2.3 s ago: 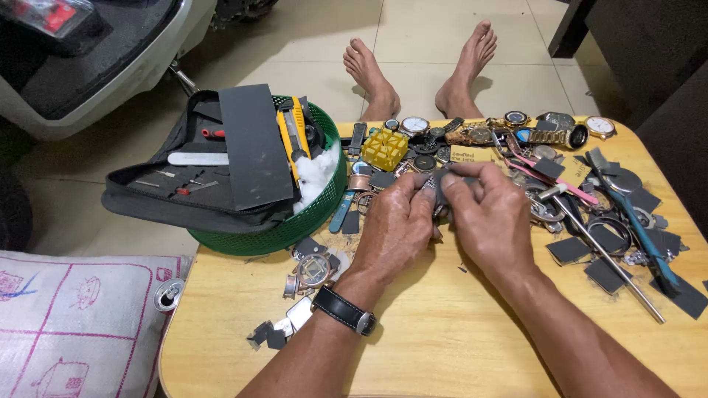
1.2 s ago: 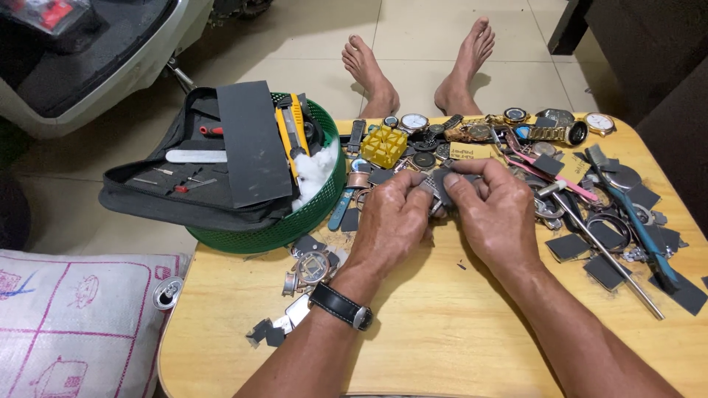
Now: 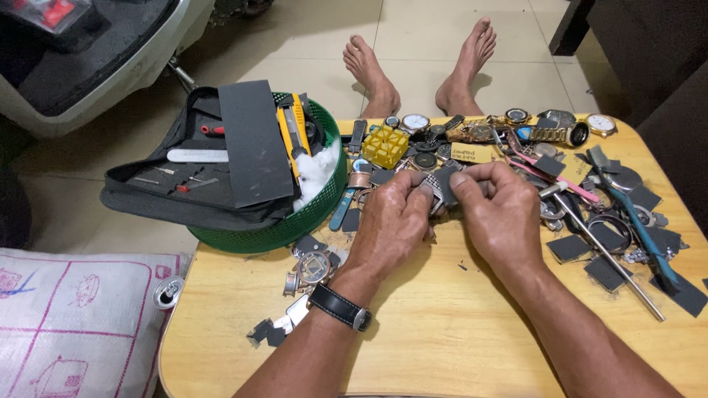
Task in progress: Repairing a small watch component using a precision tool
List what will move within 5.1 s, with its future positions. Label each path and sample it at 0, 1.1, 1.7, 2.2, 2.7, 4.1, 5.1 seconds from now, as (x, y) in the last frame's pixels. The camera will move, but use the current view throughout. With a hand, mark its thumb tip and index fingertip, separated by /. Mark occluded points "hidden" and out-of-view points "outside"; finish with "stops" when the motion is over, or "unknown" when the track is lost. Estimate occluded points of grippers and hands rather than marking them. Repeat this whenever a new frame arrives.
silver metal link watch: (434, 193) (437, 206) (436, 205) (439, 200) (433, 199) (431, 201) (442, 211)
small dark sandpaper piece: (447, 184) (444, 190) (447, 195) (448, 192) (444, 194) (441, 197) (448, 194)
right hand: (458, 184)/(459, 182) (451, 184)/(452, 182) (454, 190)/(457, 177) (459, 186)/(462, 177) (454, 187)/(458, 179) (445, 192)/(446, 185) (457, 185)/(458, 179)

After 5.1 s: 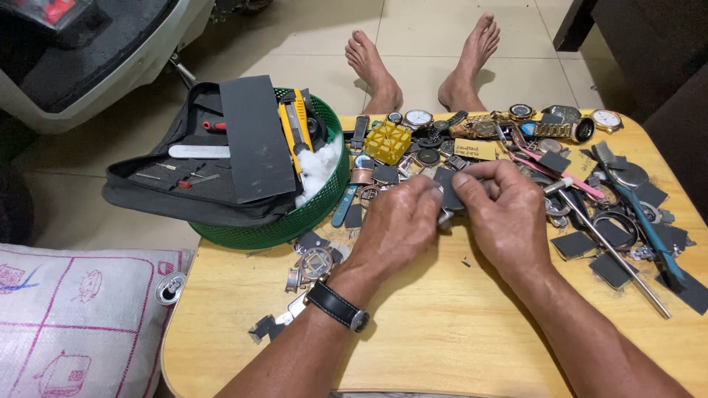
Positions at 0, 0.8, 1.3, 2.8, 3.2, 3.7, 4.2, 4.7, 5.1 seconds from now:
silver metal link watch: (442, 207) (437, 201) (435, 193) (435, 202) (438, 198) (438, 205) (432, 197) (449, 209) (451, 217)
left hand: (433, 198)/(447, 200) (428, 196)/(442, 197) (421, 187)/(433, 165) (425, 189)/(433, 178) (427, 190)/(435, 180) (428, 190)/(437, 182) (419, 185)/(417, 172) (437, 181)/(421, 160) (436, 192)/(435, 193)

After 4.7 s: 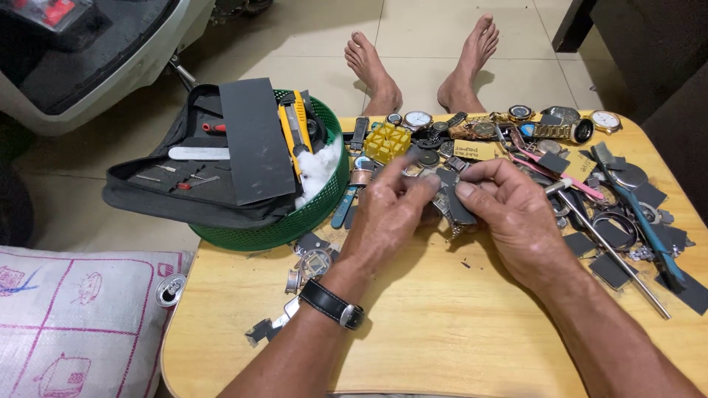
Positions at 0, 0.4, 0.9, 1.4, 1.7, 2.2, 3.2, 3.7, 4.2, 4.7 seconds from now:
silver metal link watch: (448, 210) (450, 218) (440, 208) (432, 214) (435, 212) stops
left hand: (437, 182)/(420, 161) (435, 193)/(434, 194) (437, 209)/(444, 193) (434, 215)/(428, 203) (426, 215)/(425, 214) (437, 192)/(443, 205) (428, 189)/(438, 198) stops
right hand: (464, 188)/(466, 173) (461, 185)/(466, 171) (461, 188)/(461, 171) (457, 189)/(446, 179) (466, 185)/(458, 174) (459, 182)/(461, 176) (456, 191)/(459, 187) stops

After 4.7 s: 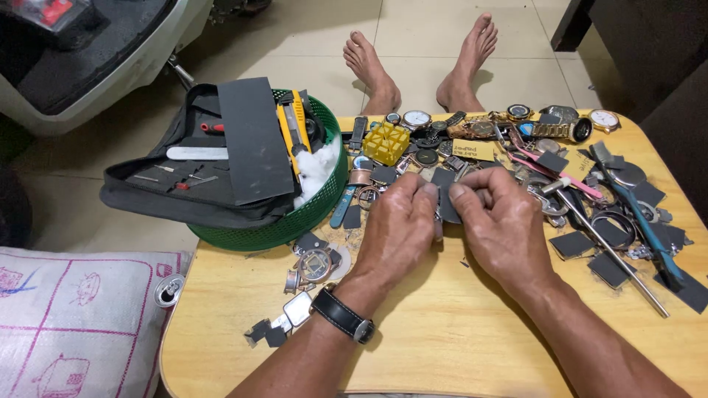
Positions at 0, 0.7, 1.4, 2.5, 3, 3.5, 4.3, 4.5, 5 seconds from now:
silver metal link watch: (438, 212) (444, 202) (439, 207) (444, 217) (444, 217) (445, 221) stops
left hand: (426, 189)/(438, 198) (440, 190)/(449, 207) (420, 182)/(434, 203) (429, 191)/(434, 199) (424, 193)/(435, 198) (424, 192)/(435, 197) (422, 186)/(432, 194) (422, 190)/(433, 195) (427, 190)/(438, 196)

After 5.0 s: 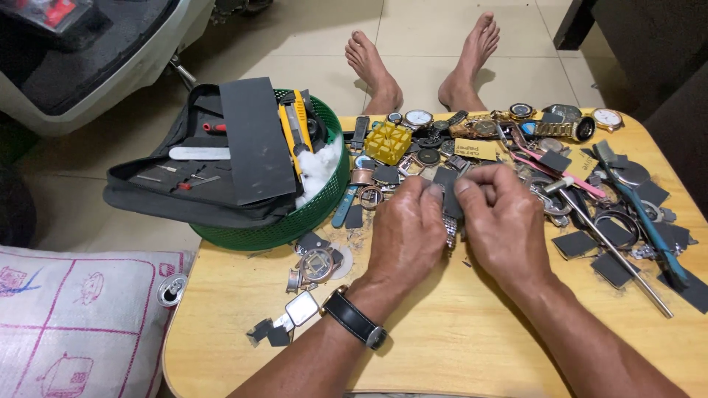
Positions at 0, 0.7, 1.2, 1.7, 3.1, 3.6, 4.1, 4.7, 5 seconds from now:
silver metal link watch: (449, 223) (453, 204) (436, 201) (445, 218) (450, 226) (449, 227) (459, 201) (448, 216) (450, 219)
small dark sandpaper piece: (452, 199) (462, 204) (454, 216) (447, 201) (450, 196) (447, 195) (469, 197) (454, 197) (456, 197)
left hand: (429, 189)/(440, 195) (433, 191)/(427, 173) (418, 186)/(429, 178) (425, 193)/(433, 177) (428, 197)/(436, 183) (429, 198)/(435, 185) (445, 185)/(448, 201) (435, 188)/(443, 205) (432, 187)/(443, 207)
right hand: (464, 185)/(463, 181) (473, 186)/(474, 170) (459, 199)/(456, 178) (452, 191)/(454, 183) (458, 186)/(457, 183) (459, 188)/(458, 185) (474, 177)/(479, 168) (456, 186)/(460, 187) (460, 183)/(456, 190)

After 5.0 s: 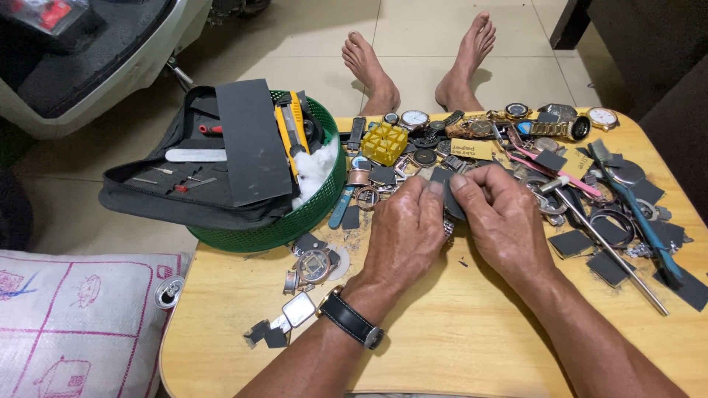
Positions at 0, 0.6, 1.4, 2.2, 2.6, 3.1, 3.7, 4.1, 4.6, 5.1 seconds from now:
silver metal link watch: (448, 218) (449, 212) (449, 212) (443, 197) (446, 214) (446, 216) (446, 215) (465, 217) (441, 202) (443, 222)
small dark sandpaper piece: (454, 196) (457, 198) (459, 199) (447, 211) (457, 196) (454, 194) (453, 195) (471, 191) (450, 215) (444, 213)
left hand: (429, 186)/(440, 206) (429, 193)/(446, 197) (428, 189)/(444, 203) (424, 188)/(437, 191) (426, 187)/(439, 192) (429, 191)/(444, 201) (434, 187)/(446, 197) (449, 190)/(460, 211) (428, 188)/(435, 195) (424, 189)/(442, 179)
right hand: (457, 182)/(454, 189) (452, 184)/(454, 177) (462, 183)/(458, 184) (450, 187)/(454, 178) (466, 174)/(467, 172) (461, 176)/(460, 178) (460, 180)/(459, 184) (483, 171)/(487, 163) (449, 192)/(457, 176) (437, 192)/(442, 181)

